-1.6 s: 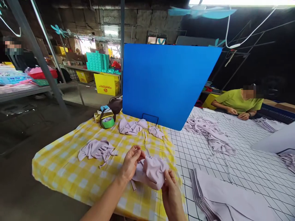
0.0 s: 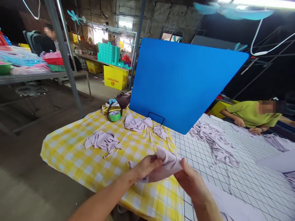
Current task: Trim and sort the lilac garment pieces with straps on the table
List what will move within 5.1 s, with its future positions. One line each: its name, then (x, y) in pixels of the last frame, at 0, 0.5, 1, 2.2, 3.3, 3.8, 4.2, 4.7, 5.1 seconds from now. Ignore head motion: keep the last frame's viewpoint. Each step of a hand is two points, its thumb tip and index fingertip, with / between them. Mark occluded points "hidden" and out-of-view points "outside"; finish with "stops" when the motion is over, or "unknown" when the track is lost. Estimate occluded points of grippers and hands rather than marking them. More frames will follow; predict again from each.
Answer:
lilac camisole with straps: (162, 167) (177, 150) (187, 150) (159, 161) (158, 155) (180, 177) (179, 156) (200, 146) (215, 162)
left hand: (163, 162)/(167, 164) (173, 127)/(170, 138) (197, 142)/(191, 145) (184, 154)/(173, 152) unknown
right hand: (182, 157)/(167, 156) (211, 138)/(195, 144) (215, 123)/(193, 129) (188, 149)/(181, 146) (200, 165)/(197, 166) (270, 214)/(251, 211) (252, 180)/(245, 182) (292, 173)/(276, 171) unknown

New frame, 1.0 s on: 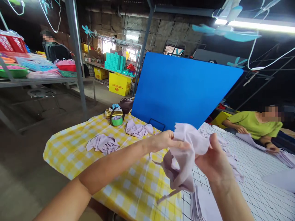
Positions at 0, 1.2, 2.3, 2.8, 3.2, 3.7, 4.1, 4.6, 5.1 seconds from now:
lilac camisole with straps: (183, 155) (157, 165) (156, 160) (174, 178) (175, 160) (192, 150) (203, 163) (147, 183) (147, 174)
left hand: (192, 147)/(187, 151) (181, 159)/(170, 157) unknown
right hand: (210, 131)/(190, 136) (185, 155)/(178, 152) (197, 171)/(194, 172) (253, 215)/(240, 215) (242, 185)/(238, 189) (273, 177)/(262, 177) unknown

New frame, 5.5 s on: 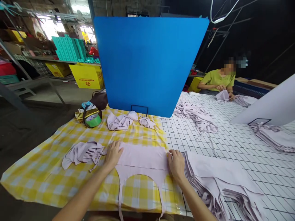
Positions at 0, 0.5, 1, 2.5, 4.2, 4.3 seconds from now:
lilac camisole with straps: (142, 161) (141, 160) (144, 178) (138, 161) (142, 158) (142, 159)
left hand: (122, 148)/(121, 143) (124, 146)/(123, 146) (114, 178)/(117, 182) (156, 171)/(158, 157) unknown
right hand: (168, 153)/(167, 152) (165, 150)/(165, 153) (176, 186)/(173, 187) (168, 134)/(168, 135) outside outside

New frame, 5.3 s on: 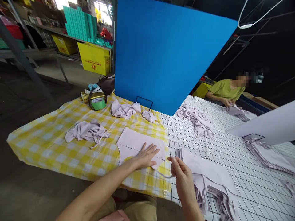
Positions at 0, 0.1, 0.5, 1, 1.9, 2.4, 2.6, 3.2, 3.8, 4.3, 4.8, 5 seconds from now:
left hand: (158, 163)/(160, 151) (156, 156)/(159, 151) (158, 159)/(158, 161) (154, 164)/(156, 168) (150, 155)/(152, 152) (149, 151)/(151, 153) (150, 150)/(151, 152) (149, 150)/(151, 153) (150, 152)/(151, 153) (146, 155)/(151, 148) (128, 154)/(132, 145) (129, 156)/(132, 144)
right hand: (173, 158)/(168, 161) (168, 157)/(164, 161) (160, 158)/(158, 166) (158, 166)/(155, 170) (156, 155)/(153, 156) (155, 153)/(152, 154) (156, 153)/(152, 154) (154, 152)/(150, 153) (154, 152)/(154, 155) (156, 188)/(157, 182) (106, 191)/(103, 194) (110, 207)/(106, 200)

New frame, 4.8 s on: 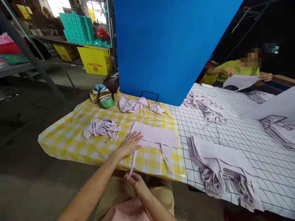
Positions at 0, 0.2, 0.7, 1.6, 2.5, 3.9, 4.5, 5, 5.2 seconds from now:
left hand: (141, 145)/(144, 137) (142, 147)/(144, 136) (143, 147)/(145, 136) (147, 138)/(146, 139) (146, 136)/(144, 139) (145, 137)/(145, 138) stops
right hand: (126, 176)/(124, 180) (133, 188)/(128, 184) (146, 157)/(141, 153) (144, 140)/(143, 145) (147, 139)/(149, 133) (151, 137)/(148, 139) (152, 137)/(148, 139) (148, 137)/(145, 137) (146, 136)/(145, 137)

